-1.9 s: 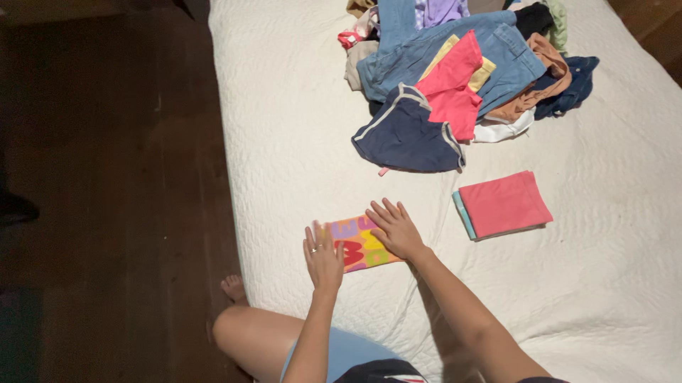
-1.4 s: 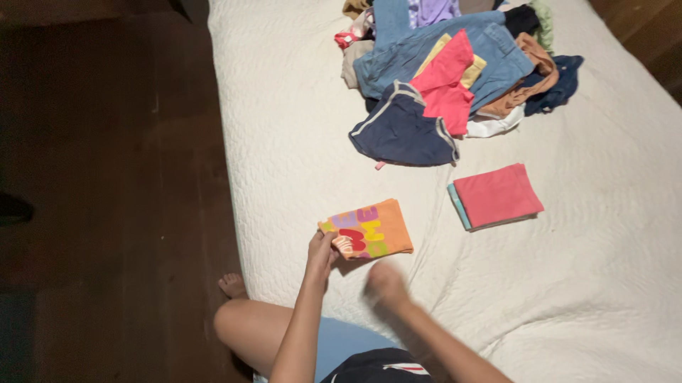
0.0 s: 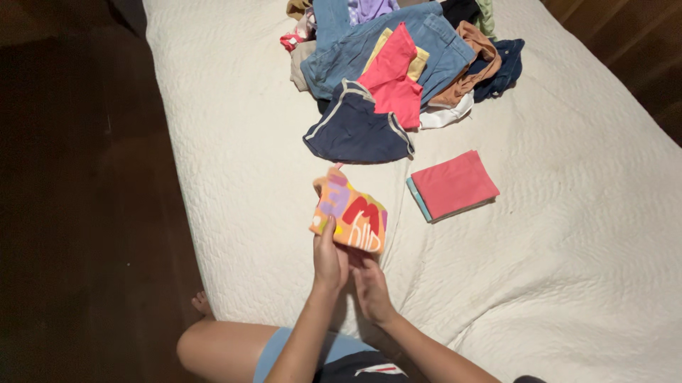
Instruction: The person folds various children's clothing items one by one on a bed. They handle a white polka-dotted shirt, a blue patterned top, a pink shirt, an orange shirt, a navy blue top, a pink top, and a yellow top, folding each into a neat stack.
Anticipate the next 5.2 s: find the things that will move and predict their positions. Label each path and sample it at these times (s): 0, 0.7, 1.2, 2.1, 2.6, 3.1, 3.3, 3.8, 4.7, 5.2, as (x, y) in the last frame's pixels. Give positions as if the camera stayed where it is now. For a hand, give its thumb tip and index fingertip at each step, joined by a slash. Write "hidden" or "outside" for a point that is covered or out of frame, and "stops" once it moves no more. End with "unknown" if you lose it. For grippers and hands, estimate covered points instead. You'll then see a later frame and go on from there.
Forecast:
orange shirt with colorful letters: (351, 216) (428, 206) (459, 180) (457, 187) stops
navy shorts with white trim: (356, 131) (356, 131) (356, 131) (356, 131) (356, 131) (344, 217) (358, 235) (301, 204) (307, 226) (290, 215)
left hand: (331, 219)/(338, 206) (401, 196)/(410, 189) (435, 193)/(423, 172) (438, 215)/(431, 190) (348, 227)/(345, 218) (306, 203)/(295, 186) (324, 246)/(323, 222) (272, 277)/(274, 263) (261, 234)/(249, 233) (309, 272)/(291, 254)
right hand: (371, 262)/(351, 241) (475, 191)/(467, 183) (493, 170)/(510, 164) (443, 175)/(457, 156) (390, 151)/(414, 140) (364, 160)/(351, 156) (354, 169)/(347, 166) (370, 188)/(366, 179) (293, 169)/(297, 163) (345, 178)/(343, 169)

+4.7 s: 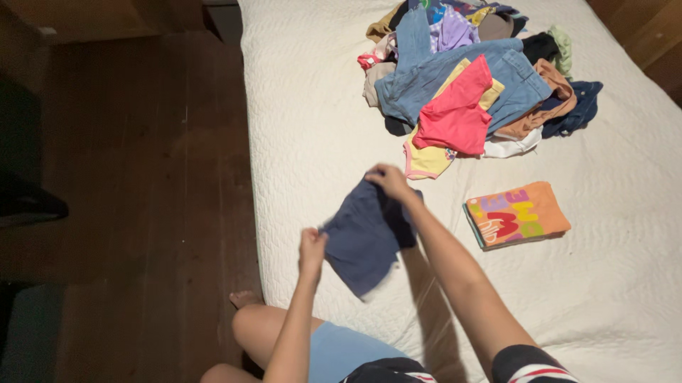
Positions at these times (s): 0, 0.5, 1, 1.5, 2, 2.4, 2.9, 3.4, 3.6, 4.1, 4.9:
navy shorts with white trim: (365, 234) (359, 219) (376, 243) (383, 233) (388, 223) (384, 251) (374, 234) (370, 238) (361, 230) (358, 236) (361, 237)
left hand: (327, 232)/(316, 229) (380, 272)/(367, 252) (345, 238)/(333, 244) (349, 219)/(335, 202) (349, 221)/(348, 212) (347, 233)/(343, 225) (361, 213)/(349, 194) (385, 272)/(376, 247) (359, 247)/(351, 244) (359, 248)/(348, 243) (359, 263)/(340, 252)
right hand: (366, 177)/(370, 173) (418, 192)/(417, 183) (416, 232)/(421, 240) (422, 221)/(426, 206) (430, 232)/(435, 221) (429, 223)/(428, 217) (399, 243)/(400, 237) (405, 257)/(415, 247) (384, 248)/(391, 228) (373, 225)/(377, 213) (366, 282)/(355, 248)

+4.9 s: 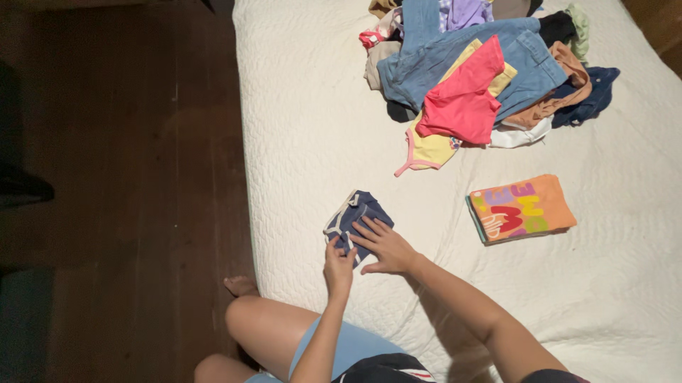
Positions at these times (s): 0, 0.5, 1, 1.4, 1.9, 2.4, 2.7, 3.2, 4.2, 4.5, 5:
navy shorts with white trim: (358, 222) (362, 226) (451, 247) (545, 263) (543, 262) (576, 249) (555, 193) (529, 202) stops
bright pink shorts: (464, 97) (464, 97) (464, 97) (464, 97) (464, 97) (464, 97) (464, 97) (464, 97) (464, 97) (464, 97) (411, 192)
left hand: (356, 249)/(337, 238) (348, 240)/(335, 232) (409, 241)/(416, 246) (385, 243)/(396, 249) (376, 249)/(391, 258) (377, 248)/(392, 257) (378, 247)/(393, 258) (377, 248)/(392, 258) (374, 250)/(388, 262) (374, 253)/(386, 262) (396, 221)/(366, 193)
right hand: (363, 269)/(352, 235) (384, 214)/(368, 222) (479, 240)/(458, 239) (578, 275)/(556, 264) (576, 271)/(555, 267) (603, 258)/(585, 249) (581, 205)/(565, 196) (552, 208)/(545, 205) (462, 173)/(470, 163) (449, 140)/(449, 123) (433, 189)/(438, 156)

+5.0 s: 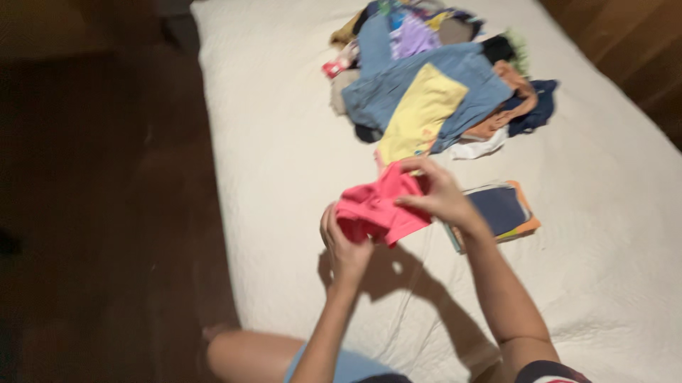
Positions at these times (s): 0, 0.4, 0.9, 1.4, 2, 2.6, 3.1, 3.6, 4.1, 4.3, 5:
bright pink shorts: (382, 205) (361, 231) (339, 214) (335, 230) (338, 232) (334, 232) (340, 253) (337, 251) (337, 251) (337, 250) (341, 217)
left hand: (370, 233)/(338, 210) (312, 221)/(314, 215) (289, 236)/(287, 217) (314, 254)/(290, 248) (313, 255)/(290, 246) (314, 256)/(290, 245) (310, 270)/(291, 258) (325, 245)/(320, 227) (318, 225)/(304, 208) (313, 224)/(296, 208) (302, 197)/(291, 185)
right hand: (399, 199)/(399, 168) (401, 181)/(391, 167) (398, 253)/(394, 246) (331, 239)/(324, 228) (341, 229)/(348, 207) (359, 239)/(381, 220) (393, 252)/(401, 259) (329, 239)/(328, 222) (343, 206)/(354, 185) (351, 206)/(364, 190) (371, 171)/(373, 171)

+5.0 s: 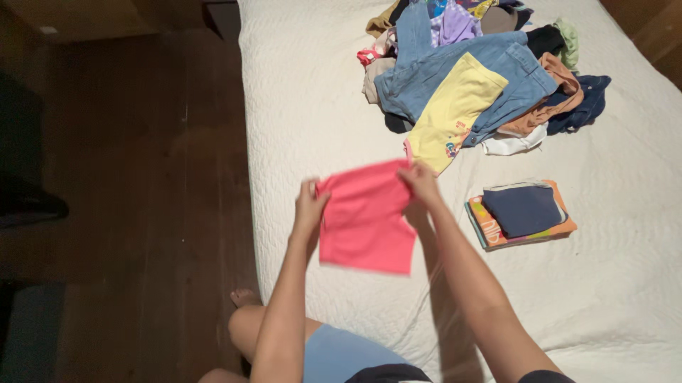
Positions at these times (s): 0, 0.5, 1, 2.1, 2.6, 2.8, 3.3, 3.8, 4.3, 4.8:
bright pink shorts: (367, 216) (373, 216) (371, 242) (372, 238) (366, 238) (365, 240) (371, 238) (352, 241) (384, 193) (368, 243)
left hand: (329, 193)/(319, 181) (323, 248)/(333, 233) (333, 251)/(329, 248) (326, 236)/(320, 240) (327, 236)/(321, 241) (326, 236)/(320, 241) (336, 242)/(325, 252) (330, 242)/(313, 227) (352, 210)/(355, 204) (346, 274)/(352, 265)
right hand: (400, 171)/(402, 171) (429, 253)/(422, 242) (416, 230)/(417, 230) (341, 240)/(343, 220) (370, 235)/(380, 207) (382, 231)/(394, 205) (349, 263)/(361, 236) (358, 240)/(352, 244) (401, 209)/(398, 197) (390, 276)/(382, 260)

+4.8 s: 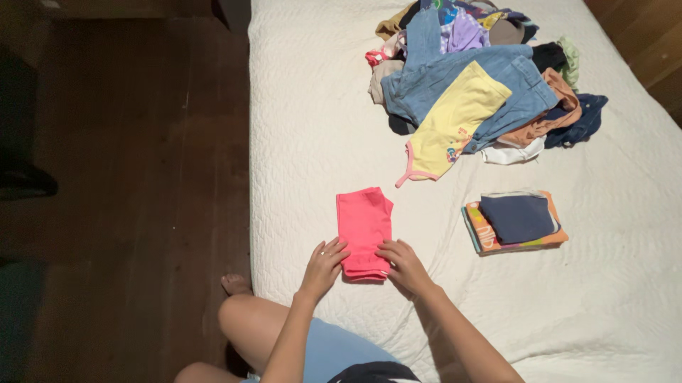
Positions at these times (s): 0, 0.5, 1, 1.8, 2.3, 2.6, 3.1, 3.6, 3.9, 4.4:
bright pink shorts: (364, 233) (398, 229) (528, 214) (523, 213) (521, 219) stops
yellow top with pink trim: (457, 119) (457, 119) (457, 119) (457, 119) (457, 119) (457, 119) (456, 126) (382, 232) (385, 231) (391, 238)
left hand: (340, 262)/(347, 254) (373, 250)/(367, 232) (490, 221)/(485, 200) (493, 227)/(488, 208) (469, 231)/(459, 208) (400, 237)/(394, 225) (353, 249)/(357, 246) (354, 257)/(361, 249) (363, 267)/(370, 257) (329, 236)/(305, 223)
right hand: (384, 267)/(377, 251) (426, 230)/(433, 218) (582, 204)/(585, 198) (568, 206)/(588, 204) (502, 198)/(529, 186) (485, 199)/(507, 184) (399, 179)/(396, 182) (368, 279)/(365, 279) (374, 266)/(376, 268) (448, 247)/(452, 241)

